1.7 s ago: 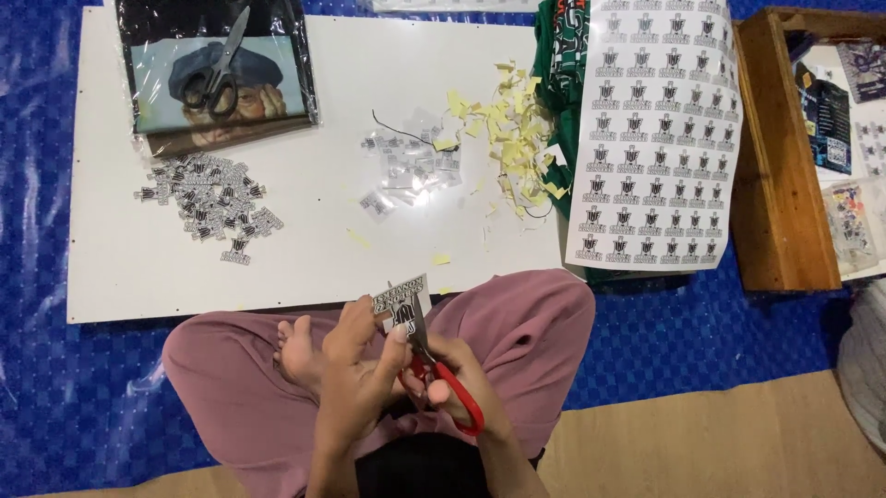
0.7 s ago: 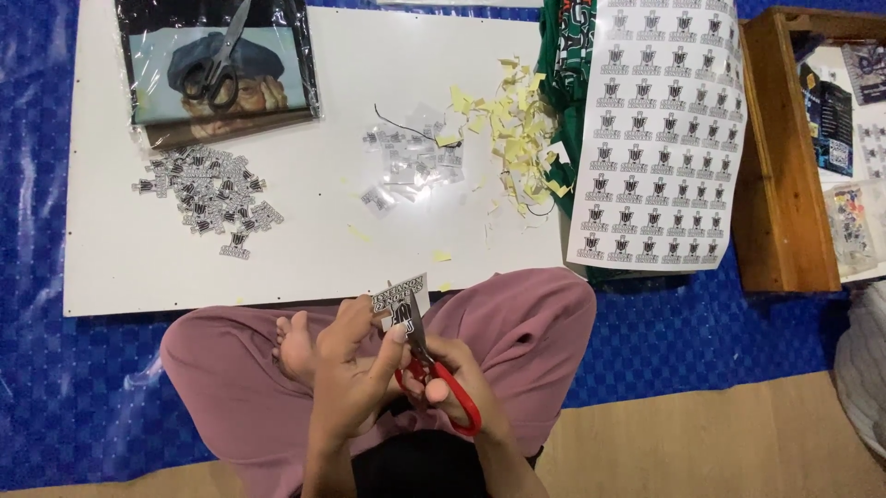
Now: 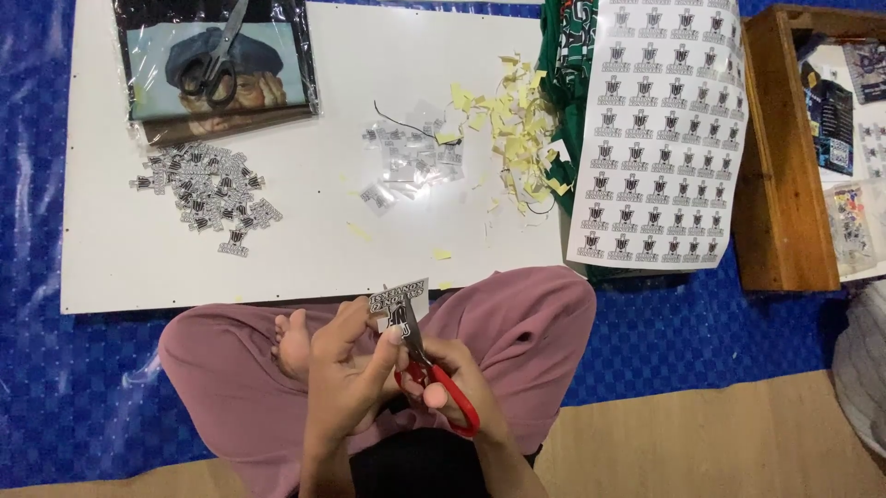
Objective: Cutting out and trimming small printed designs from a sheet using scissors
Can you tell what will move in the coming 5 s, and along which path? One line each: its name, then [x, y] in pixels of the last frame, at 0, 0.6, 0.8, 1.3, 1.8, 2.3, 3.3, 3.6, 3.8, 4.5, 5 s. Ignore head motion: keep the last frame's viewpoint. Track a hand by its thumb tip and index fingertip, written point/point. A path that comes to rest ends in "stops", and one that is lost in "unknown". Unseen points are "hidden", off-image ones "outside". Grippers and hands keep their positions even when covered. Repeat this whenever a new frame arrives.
small black-and-white logo sticker: [400, 306] [397, 308] [393, 316] [401, 324] [400, 320] [400, 322] [392, 344] stops
left hand: [398, 337]/[399, 332] [396, 334]/[399, 335] [406, 342]/[416, 312] [398, 343]/[398, 376] [404, 348]/[414, 350] [405, 350]/[410, 361] [404, 346]/[406, 346] stops
right hand: [428, 400]/[405, 376] [422, 400]/[404, 376] [446, 395]/[384, 347] [450, 411]/[413, 389] [451, 410]/[402, 382] [459, 413]/[388, 371] [460, 410]/[410, 385] [454, 408]/[397, 375] [448, 412]/[394, 378] [439, 412]/[389, 370] [437, 409]/[392, 377]

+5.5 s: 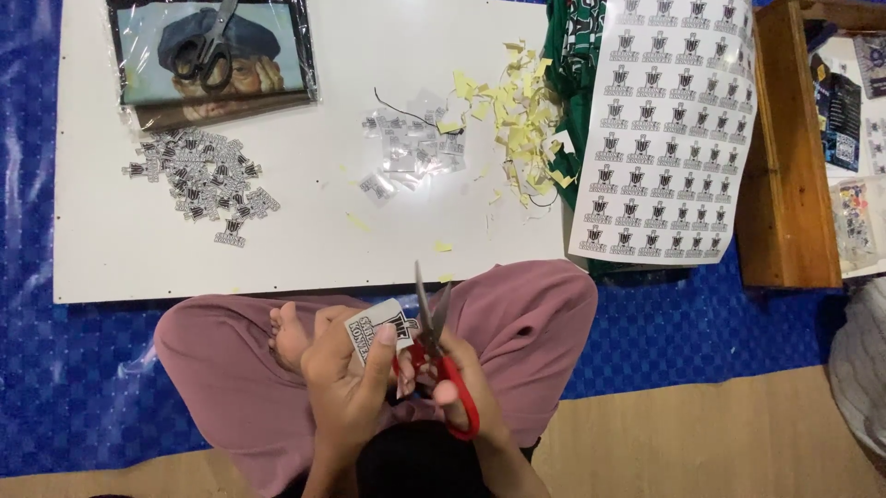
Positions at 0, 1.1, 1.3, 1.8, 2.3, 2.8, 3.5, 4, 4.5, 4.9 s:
red-handled scissors: [438, 353] [477, 305] [468, 313] [429, 371] [442, 377] stops
small black-and-white logo sticker: [378, 329] [402, 328] [412, 340] [392, 345] [415, 357] stops
left hand: [391, 329]/[405, 323] [402, 336]/[416, 305] [408, 338]/[408, 335] [376, 345]/[392, 363] [411, 351]/[414, 367] [411, 355]/[416, 372] stops
right hand: [444, 396]/[400, 338] [431, 322]/[441, 300] [427, 338]/[432, 299] [442, 436]/[386, 350] [461, 438]/[403, 367] [455, 440]/[403, 374] [459, 448]/[404, 373] [465, 456]/[405, 383] stops

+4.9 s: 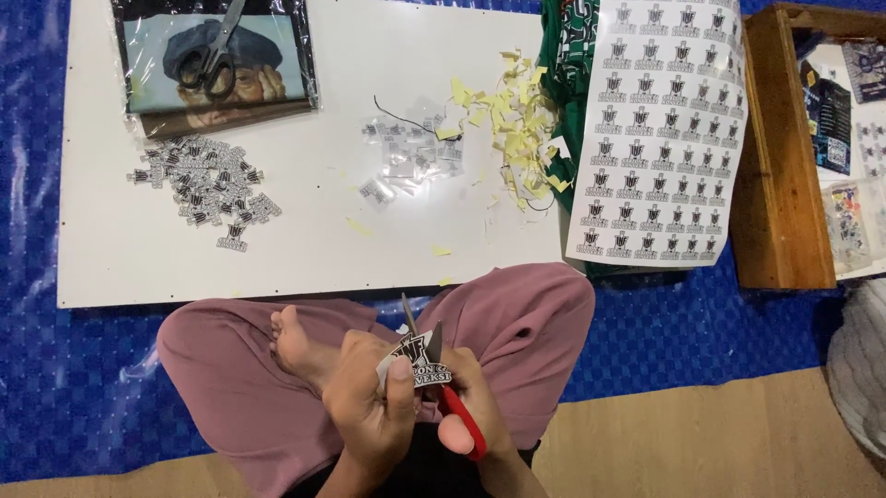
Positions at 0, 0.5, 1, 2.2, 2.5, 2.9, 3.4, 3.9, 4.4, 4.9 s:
red-handled scissors: [439, 383] [438, 382] [438, 383] [442, 383] [442, 383] [441, 384] [439, 387] [434, 387] [478, 338] [469, 318]
small black-and-white logo sticker: [414, 361] [415, 361] [415, 361] [428, 363] [429, 365] [425, 367] [419, 372] [405, 371] [402, 373] [419, 319]
left hand: [407, 360]/[411, 373] [409, 361]/[417, 371] [410, 362]/[418, 366] [417, 367]/[424, 371] [417, 369]/[427, 372] [414, 370]/[427, 370] [408, 375]/[420, 378] [392, 367]/[406, 379] [390, 374]/[394, 390] [412, 337]/[404, 333]
right hand: [468, 448]/[411, 385] [459, 438]/[413, 390] [456, 434]/[413, 393] [445, 422]/[416, 384] [452, 432]/[422, 376] [453, 431]/[415, 387] [449, 433]/[414, 405] [443, 428]/[400, 400] [478, 382]/[441, 330] [423, 329]/[436, 299]

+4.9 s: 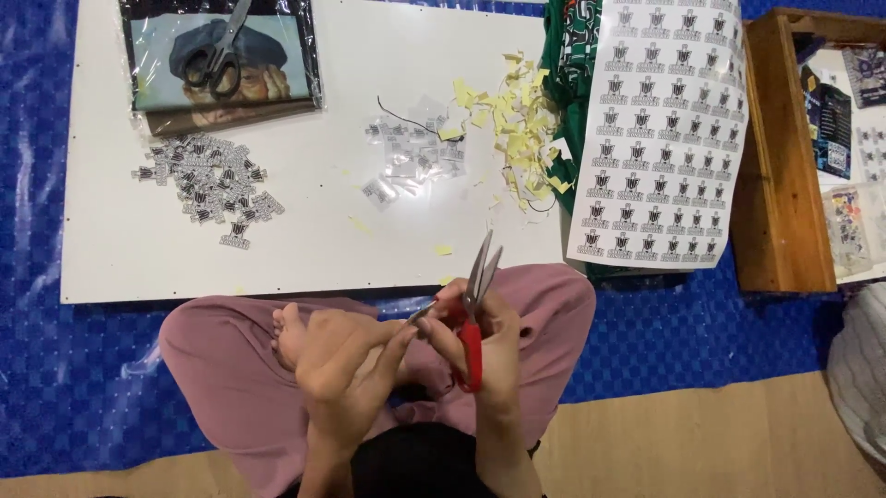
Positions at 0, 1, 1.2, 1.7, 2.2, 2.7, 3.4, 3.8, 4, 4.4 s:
red-handled scissors: [469, 315] [500, 304] [484, 310] [514, 297] [522, 311] [469, 305] [460, 339] [445, 355] stops
small black-and-white logo sticker: [419, 315] [401, 327] [403, 327] [438, 296] [445, 304] [419, 314] [388, 295] [402, 301] stops
right hand: [423, 326]/[436, 297] [464, 314]/[473, 280] [433, 322]/[451, 296] [465, 302]/[490, 273] [468, 317]/[546, 276] [426, 318]/[440, 290] [451, 387]/[419, 324] [454, 413]/[416, 359] [459, 406]/[417, 359] [472, 403]/[409, 359]

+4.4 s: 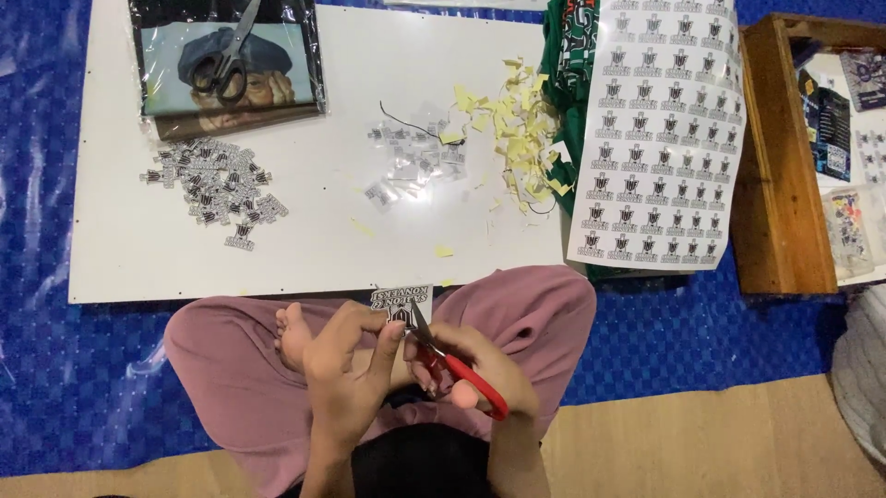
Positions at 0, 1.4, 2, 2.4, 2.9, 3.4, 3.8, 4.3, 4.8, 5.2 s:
left hand: [403, 328]/[391, 325] [402, 332]/[392, 329] [401, 335]/[389, 332] [400, 337]/[388, 335] [400, 339]/[388, 339] [401, 339]/[388, 339] [403, 343]/[394, 341] [403, 344]/[394, 344] [401, 343]/[389, 340] [399, 341]/[387, 343]
right hand: [469, 400]/[410, 359] [470, 401]/[403, 361] [465, 398]/[411, 370] [465, 402]/[411, 371] [463, 405]/[413, 375] [448, 404]/[414, 372] [481, 404]/[408, 377] [475, 406]/[409, 378] [464, 407]/[407, 379] [466, 410]/[401, 376]

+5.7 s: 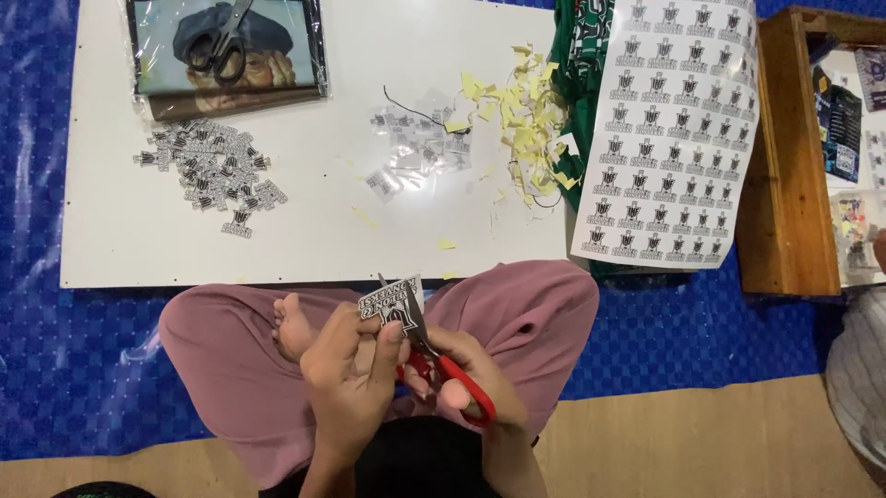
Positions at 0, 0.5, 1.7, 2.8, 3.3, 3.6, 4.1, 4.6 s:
small black-and-white logo sticker: [392, 303] [391, 300] [389, 300] [401, 312] [400, 312] [400, 314] [399, 315] [404, 340]
left hand: [400, 326]/[393, 329] [401, 323]/[392, 328] [398, 324]/[392, 330] [409, 332]/[404, 334] [410, 331]/[409, 323] [408, 332]/[414, 319] [406, 330]/[413, 317] [410, 352]/[401, 322]
right hand: [456, 396]/[392, 346] [452, 396]/[389, 340] [443, 391]/[398, 359] [458, 397]/[391, 336] [453, 391]/[390, 339] [451, 390]/[389, 339] [454, 395]/[394, 344] [473, 412]/[418, 378]

